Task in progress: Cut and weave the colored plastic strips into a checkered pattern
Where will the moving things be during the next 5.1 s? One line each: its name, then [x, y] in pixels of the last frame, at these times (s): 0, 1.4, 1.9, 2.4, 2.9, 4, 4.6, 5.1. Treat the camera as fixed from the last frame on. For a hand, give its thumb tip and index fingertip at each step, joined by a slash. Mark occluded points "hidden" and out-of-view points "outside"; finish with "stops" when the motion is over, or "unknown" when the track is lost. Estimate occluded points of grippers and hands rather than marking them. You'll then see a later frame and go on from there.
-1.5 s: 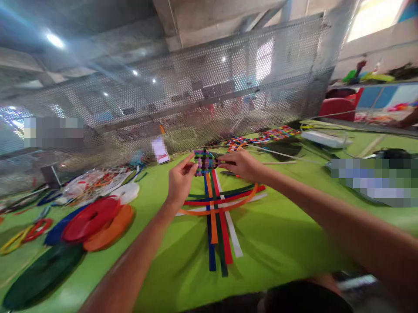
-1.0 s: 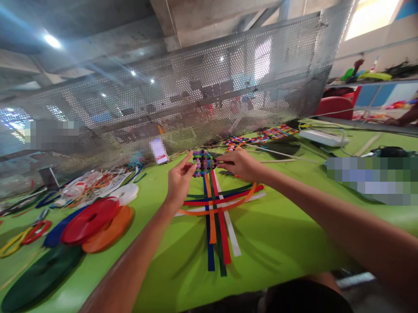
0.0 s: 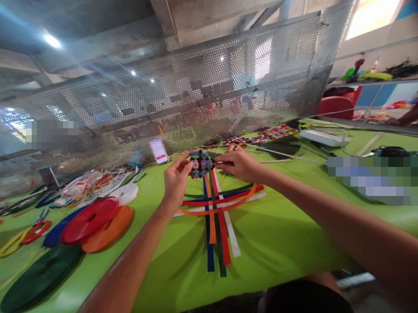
small multicolored woven piece: [202, 163] [202, 170] [202, 170] [202, 170] [202, 165] [202, 175] stops
left hand: [194, 162]/[191, 155] [196, 163]/[191, 161] [195, 164]/[191, 158] [196, 164]/[191, 158] [196, 162]/[192, 159] [199, 177]/[193, 179] [194, 175]/[190, 176] [193, 175]/[191, 176]
right hand: [216, 166]/[210, 162] [216, 169]/[211, 166] [216, 169]/[211, 166] [217, 170]/[211, 167] [217, 166]/[212, 163] [228, 174]/[226, 178] [230, 173]/[228, 177] [230, 173]/[230, 178]

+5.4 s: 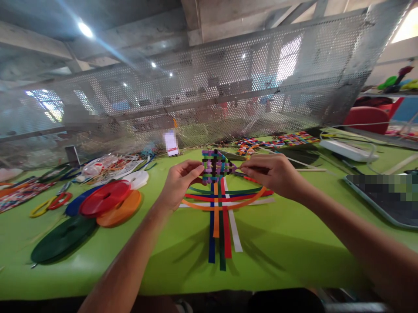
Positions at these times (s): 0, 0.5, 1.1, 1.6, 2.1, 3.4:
small multicolored woven piece: [216, 167] [216, 168] [216, 167] [216, 168] [217, 168] [237, 149]
right hand: [243, 168]/[241, 174] [242, 170]/[240, 175] [243, 169]/[240, 173] [243, 169]/[240, 174] [243, 169]/[240, 173] [257, 156]/[256, 158]

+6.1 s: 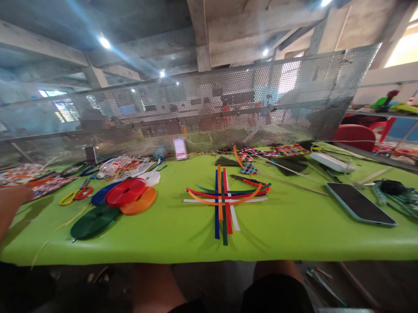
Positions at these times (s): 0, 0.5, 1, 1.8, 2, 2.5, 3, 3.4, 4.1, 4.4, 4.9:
orange and black utility knife: [252, 182] [252, 182] [252, 182] [265, 161] [249, 183] [251, 194] stops

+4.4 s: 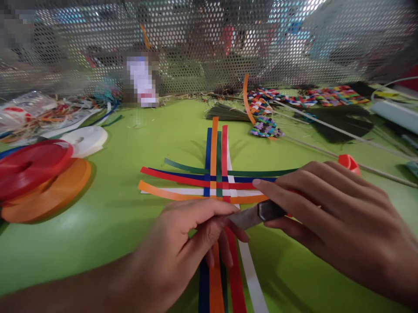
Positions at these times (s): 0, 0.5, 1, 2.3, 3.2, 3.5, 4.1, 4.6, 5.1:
left hand: [230, 216]/[249, 232] [227, 216]/[243, 233] [229, 217]/[244, 237] [227, 219]/[244, 241] [228, 222]/[247, 247] [229, 221]/[245, 241] [231, 222]/[246, 241] [233, 225]/[250, 247] [233, 227]/[249, 249]
right hand: [270, 211]/[258, 190] [268, 210]/[259, 192] [270, 209]/[260, 191] [270, 212]/[258, 193] [273, 215]/[257, 196] [270, 217]/[257, 197] [270, 219]/[258, 202] stops

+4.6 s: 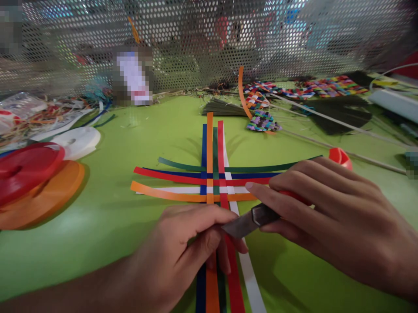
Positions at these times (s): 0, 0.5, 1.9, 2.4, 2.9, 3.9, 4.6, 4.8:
orange and black utility knife: [284, 199] [284, 199] [283, 203] [286, 224] [302, 279] [281, 274] [287, 283] [288, 280]
left hand: [229, 224]/[247, 246] [229, 226]/[246, 248] [225, 227]/[242, 247] [233, 225]/[243, 252] [236, 231]/[240, 264] [236, 236]/[236, 256] [235, 248]/[235, 269] [236, 245]/[249, 274]
right hand: [264, 215]/[256, 199] [267, 212]/[256, 198] [262, 222]/[252, 202] [271, 211]/[261, 215] [265, 241]/[251, 245] [259, 262]/[257, 260] [274, 268]/[262, 262] [276, 256]/[267, 265]

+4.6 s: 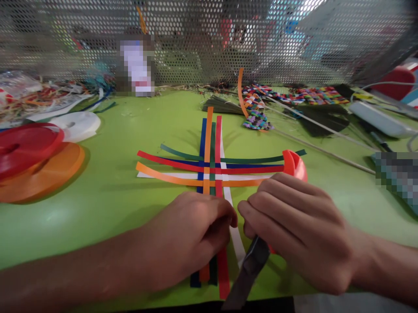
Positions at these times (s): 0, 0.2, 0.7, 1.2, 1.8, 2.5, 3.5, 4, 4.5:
orange and black utility knife: [265, 239] [266, 237] [287, 236] [286, 240] [291, 228] [283, 220] [287, 211] [283, 209] [288, 206]
left hand: [225, 222]/[225, 238] [226, 218]/[236, 240] [237, 210]/[237, 214] [250, 217]/[238, 219] [226, 184]/[214, 204] [227, 187]/[221, 192] [202, 238]/[201, 255] unknown
right hand: [256, 226]/[247, 230] [258, 218]/[251, 231] [279, 217]/[251, 226] [268, 222]/[249, 226] [265, 204]/[256, 206] [259, 192]/[257, 201] [265, 186]/[259, 192] [266, 186]/[261, 197] [275, 182]/[264, 192]

